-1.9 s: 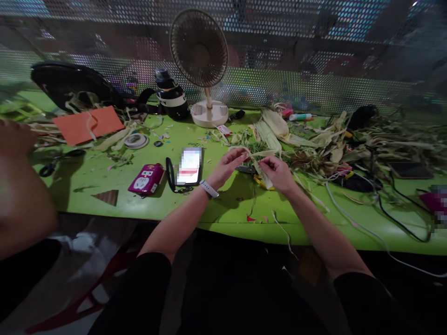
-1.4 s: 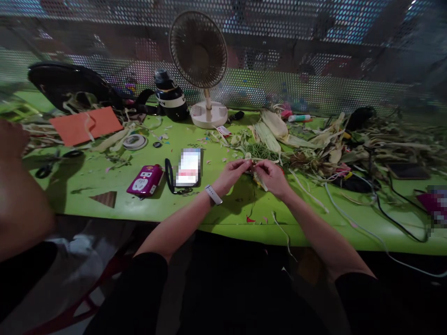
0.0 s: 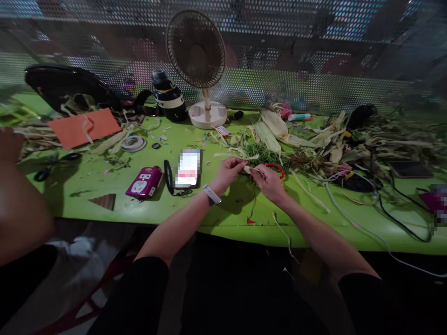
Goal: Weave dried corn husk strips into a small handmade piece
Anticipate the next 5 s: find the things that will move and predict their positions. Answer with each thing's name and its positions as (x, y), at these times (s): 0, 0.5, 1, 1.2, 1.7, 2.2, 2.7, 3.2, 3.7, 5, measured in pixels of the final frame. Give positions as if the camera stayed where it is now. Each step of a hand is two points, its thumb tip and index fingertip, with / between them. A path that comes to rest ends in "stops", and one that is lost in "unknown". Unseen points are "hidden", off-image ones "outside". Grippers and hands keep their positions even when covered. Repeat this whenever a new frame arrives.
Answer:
small woven corn husk piece: (247, 166) (256, 170) (255, 167) (255, 167) (254, 167) (253, 166) (257, 164) (257, 167) (250, 160) (254, 166)
left hand: (251, 162)/(246, 166) (260, 174)/(253, 176) (256, 173)/(253, 174) (258, 172)/(252, 176) (259, 173)/(250, 175) (258, 170)/(249, 159) (257, 169)/(257, 169) (260, 173)/(258, 169) (250, 161)/(245, 158) (258, 173)/(253, 174)
right hand: (251, 169)/(255, 178) (264, 160)/(266, 168) (260, 162)/(264, 169) (259, 163)/(262, 170) (259, 163)/(262, 170) (259, 164)/(265, 173) (260, 162)/(264, 170) (261, 160)/(264, 168) (254, 168)/(253, 168) (257, 164)/(261, 167)

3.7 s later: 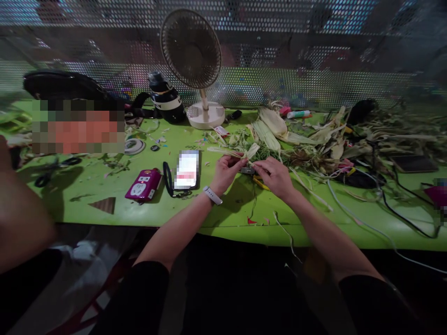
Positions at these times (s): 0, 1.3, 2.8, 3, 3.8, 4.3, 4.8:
left hand: (249, 160)/(244, 157) (257, 173)/(253, 173) (247, 165)/(244, 159) (247, 166)/(245, 159) (249, 168)/(247, 163) (246, 164)/(244, 158) (245, 164)/(245, 158)
right hand: (253, 168)/(252, 167) (256, 163)/(260, 166) (254, 174)/(257, 171) (256, 171)/(256, 170) (263, 165)/(259, 164) (260, 167)/(254, 166) (254, 174)/(249, 174)

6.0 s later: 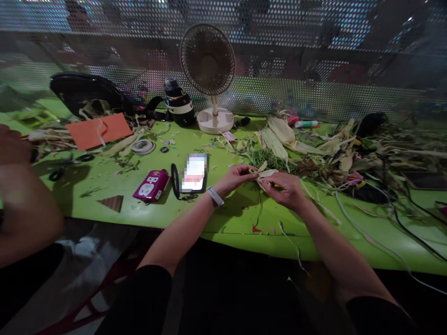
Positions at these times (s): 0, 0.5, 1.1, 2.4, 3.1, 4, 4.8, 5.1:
left hand: (260, 177)/(259, 173) (261, 179)/(259, 174) (260, 176)/(259, 172) (261, 178)/(259, 174) (260, 172)/(259, 169) (265, 177)/(267, 178) (266, 179)/(261, 176) (266, 181)/(262, 178)
right hand: (263, 183)/(259, 185) (260, 185)/(258, 187) (260, 185)/(258, 188) (260, 186)/(258, 189) (268, 175)/(265, 174) (270, 172)/(267, 172) stops

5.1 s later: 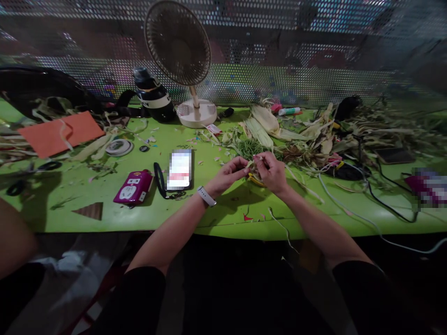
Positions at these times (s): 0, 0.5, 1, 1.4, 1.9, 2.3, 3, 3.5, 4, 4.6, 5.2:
small woven corn husk piece: (251, 167) (243, 159) (244, 163) (249, 163) (248, 162) (247, 163) (252, 171) (256, 188) (251, 185) (245, 169) (249, 168)
left hand: (252, 171)/(248, 169) (241, 159)/(236, 158) (245, 162)/(243, 161) (249, 166)/(246, 162) (247, 163)/(241, 161) (251, 167)/(241, 161) (254, 176)/(247, 171) (259, 194)/(259, 195) (260, 183)/(256, 190) (248, 162)/(247, 167) (252, 166)/(248, 169)
right hand: (255, 159)/(254, 162) (254, 157)/(258, 150) (252, 167)/(250, 164) (255, 158)/(257, 154) (252, 162)/(250, 162) (251, 164)/(250, 162) (251, 163)/(252, 164) (250, 161)/(252, 162) (249, 161)/(251, 163) (251, 159)/(256, 169) (257, 152)/(262, 162)

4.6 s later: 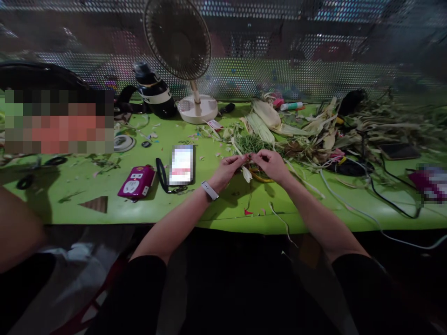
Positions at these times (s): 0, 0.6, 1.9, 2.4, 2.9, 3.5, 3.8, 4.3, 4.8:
small woven corn husk piece: (246, 164) (250, 164) (242, 155) (237, 152) (242, 155) (238, 149) (231, 151) (236, 148) (234, 149)
left hand: (249, 157)/(248, 162) (252, 161)/(249, 164) (244, 157)/(240, 150) (239, 151)/(237, 151) (243, 156)/(243, 158) (236, 147)/(237, 149) (232, 146)/(234, 147) stops
right hand: (251, 154)/(257, 164) (258, 147)/(263, 157) (241, 165)/(247, 164) (237, 173)/(242, 171) (248, 149)/(251, 155) (252, 129)/(255, 132) (232, 139)/(232, 142) (235, 160)/(240, 162) (237, 159)/(238, 160)

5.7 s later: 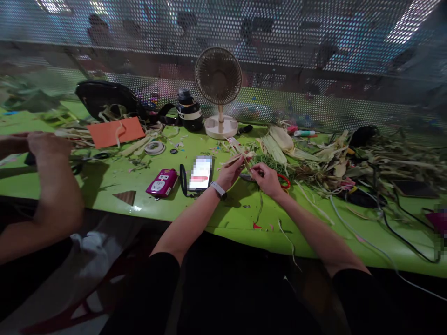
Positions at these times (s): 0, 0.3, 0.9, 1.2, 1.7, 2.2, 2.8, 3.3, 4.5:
small woven corn husk piece: (244, 157) (247, 158) (256, 167) (259, 172) (260, 170) (251, 160) (246, 160) (248, 161) (256, 168)
left hand: (245, 157)/(245, 155) (249, 161)/(248, 160) (260, 175)/(258, 178) (264, 181)/(261, 185) (263, 177)/(263, 181) (254, 164)/(254, 164) (251, 162)/(251, 159) (252, 165)/(251, 161) (257, 169)/(257, 175)
right hand: (250, 171)/(251, 172) (261, 163)/(262, 163) (257, 163)/(257, 166) (257, 165)/(256, 168) (261, 160)/(260, 164) (254, 168)/(258, 172) (261, 163)/(264, 163) (252, 172)/(252, 177) (259, 166)/(263, 178)

